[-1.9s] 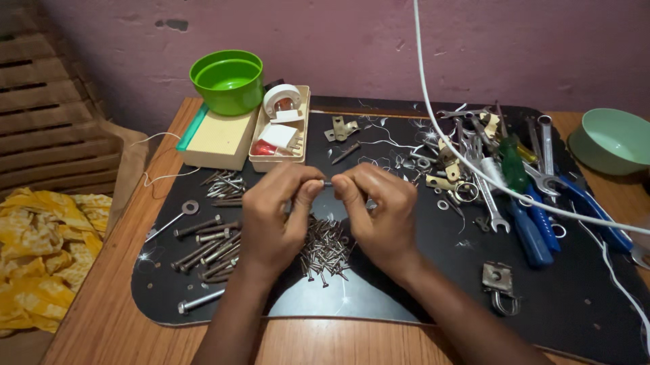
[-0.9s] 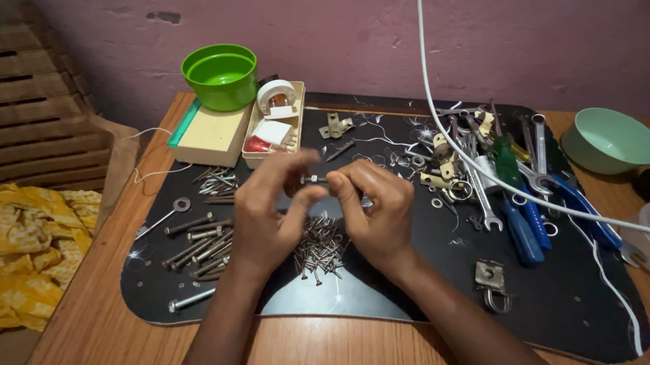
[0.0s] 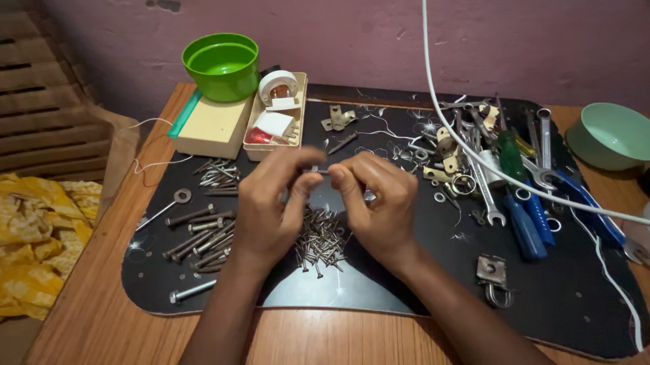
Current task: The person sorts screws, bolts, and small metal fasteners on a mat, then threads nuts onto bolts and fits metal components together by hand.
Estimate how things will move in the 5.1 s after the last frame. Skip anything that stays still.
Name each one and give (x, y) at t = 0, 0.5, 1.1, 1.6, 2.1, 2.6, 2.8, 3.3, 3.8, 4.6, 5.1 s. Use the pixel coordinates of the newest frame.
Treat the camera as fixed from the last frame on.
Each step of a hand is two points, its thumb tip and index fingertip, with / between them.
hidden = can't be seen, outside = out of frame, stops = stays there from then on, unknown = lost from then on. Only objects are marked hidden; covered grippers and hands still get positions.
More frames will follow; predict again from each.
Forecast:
small steel bolt with hex nut: (321, 170) (320, 173) (318, 171) (320, 169) (322, 172) (322, 168) (320, 174) (322, 171) (299, 160) hidden hidden
left hand: (321, 173)/(317, 159) (323, 175)/(314, 160) (320, 173)/(314, 160) (327, 180)/(307, 154) (316, 166)/(314, 164) (321, 176)/(306, 157) (314, 164)/(311, 162) (310, 165)/(309, 172) (281, 161)/(277, 152) (177, 231)/(178, 229) (171, 235)/(176, 233)
right hand: (333, 167)/(337, 178) (336, 166)/(340, 177) (333, 163)/(338, 174) (335, 162)/(342, 174) (331, 166)/(338, 177) (336, 161)/(342, 177) (332, 170)/(339, 180) (334, 165)/(339, 172) (339, 169)/(331, 139) (337, 175)/(332, 136) (354, 181)/(352, 171)

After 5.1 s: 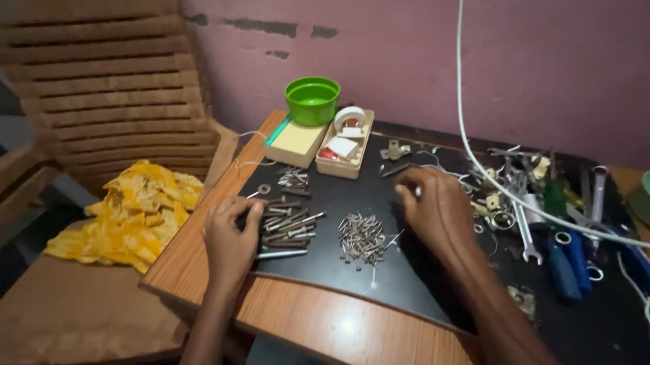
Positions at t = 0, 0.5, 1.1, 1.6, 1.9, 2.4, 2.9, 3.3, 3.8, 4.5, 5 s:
left hand: (260, 205)/(262, 205) (250, 200)/(253, 199) (376, 164)/(378, 156) (363, 167)/(367, 159) (358, 167)/(361, 159) (357, 169)/(361, 162) (359, 169)/(363, 161) (365, 170)/(368, 162) (373, 173)/(378, 166) (389, 181)/(395, 169) (342, 142)/(345, 147)
right hand: (401, 191)/(400, 183) (483, 196)/(481, 190) (477, 180)/(471, 179) (469, 181)/(461, 179) (473, 195)/(463, 189) (457, 212)/(457, 202) (453, 211)/(460, 207) (453, 212)/(462, 209) (459, 193)/(465, 193) (400, 184)/(396, 189) (405, 179)/(403, 177)

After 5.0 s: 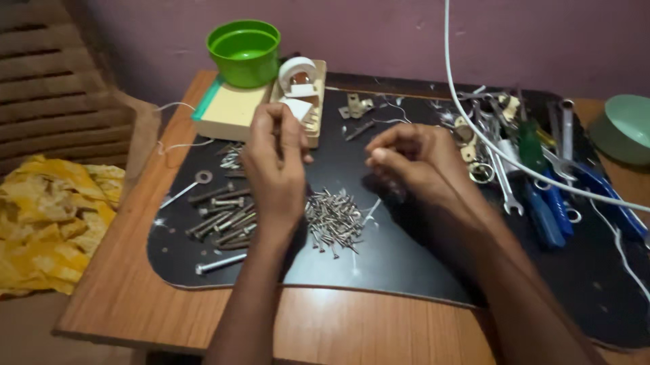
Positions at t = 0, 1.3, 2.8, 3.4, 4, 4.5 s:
few small metal screws: hidden (346, 160) hidden hidden hidden (359, 158)
left hand: (293, 112)/(299, 118) (344, 148)/(348, 126) (308, 134)/(309, 114) (313, 134)/(313, 115) (342, 152)/(343, 127) (353, 158)/(354, 149)
right hand: (377, 149)/(374, 147) (347, 169)/(350, 144) (407, 157)/(403, 149) (430, 175)/(432, 163) (389, 161)/(392, 159) (359, 159)/(364, 148)

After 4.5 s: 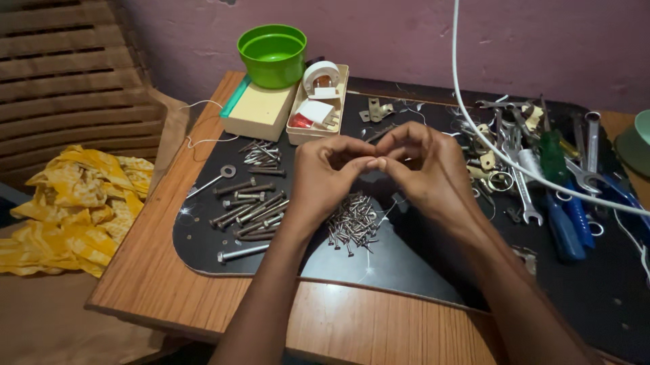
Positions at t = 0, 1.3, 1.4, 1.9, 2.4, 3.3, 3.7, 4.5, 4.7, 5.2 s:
few small metal screws: (377, 159) (359, 150) (361, 149) (380, 162) (370, 159) (354, 154) (349, 155) (370, 165) (371, 164) (362, 157)
left hand: (371, 160)/(372, 151) (356, 153)/(358, 144) (361, 152)/(361, 144) (374, 163)/(379, 147) (362, 155)/(361, 149) (348, 148)/(353, 143) (344, 149)/(351, 143) (371, 164)/(373, 153) (370, 160)/(374, 154) (364, 159)/(370, 146)
right hand: (377, 161)/(383, 150) (434, 178)/(434, 171) (438, 176)/(432, 169) (387, 163)/(388, 160) (420, 169)/(409, 158) (456, 168)/(460, 162) (462, 164)/(462, 160) (455, 176)/(456, 168) (454, 171)/(453, 167) (459, 141)/(456, 125)

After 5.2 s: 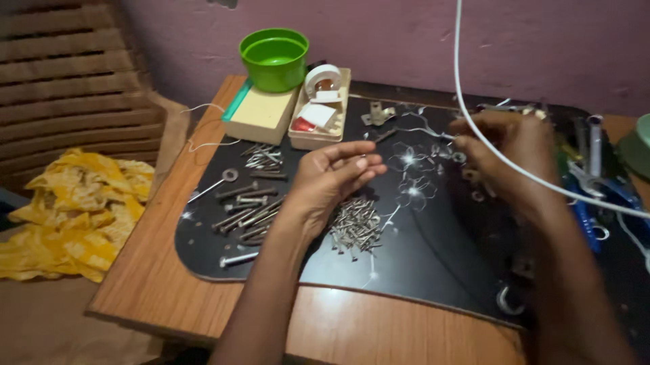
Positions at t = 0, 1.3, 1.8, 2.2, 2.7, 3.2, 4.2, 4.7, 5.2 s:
silver pipe saddle clamp: (508, 301) (508, 301) (508, 301) (508, 301) (508, 301) (505, 295) (486, 298) (477, 304) (480, 292)
left hand: (365, 160)/(371, 147) (354, 148)/(356, 141) (358, 149)/(365, 145) (359, 148)/(365, 145) (356, 146)/(364, 145) (357, 147)/(364, 146) (356, 147)/(363, 146) (360, 151)/(363, 147) (352, 146)/(356, 140)
right hand: (462, 141)/(458, 125) (361, 209)/(364, 201) (427, 161)/(421, 154) (470, 159)/(460, 151) (452, 161)/(443, 148) (436, 153)/(429, 146) (471, 118)/(462, 123) (435, 164)/(437, 156) (434, 183)/(433, 175)

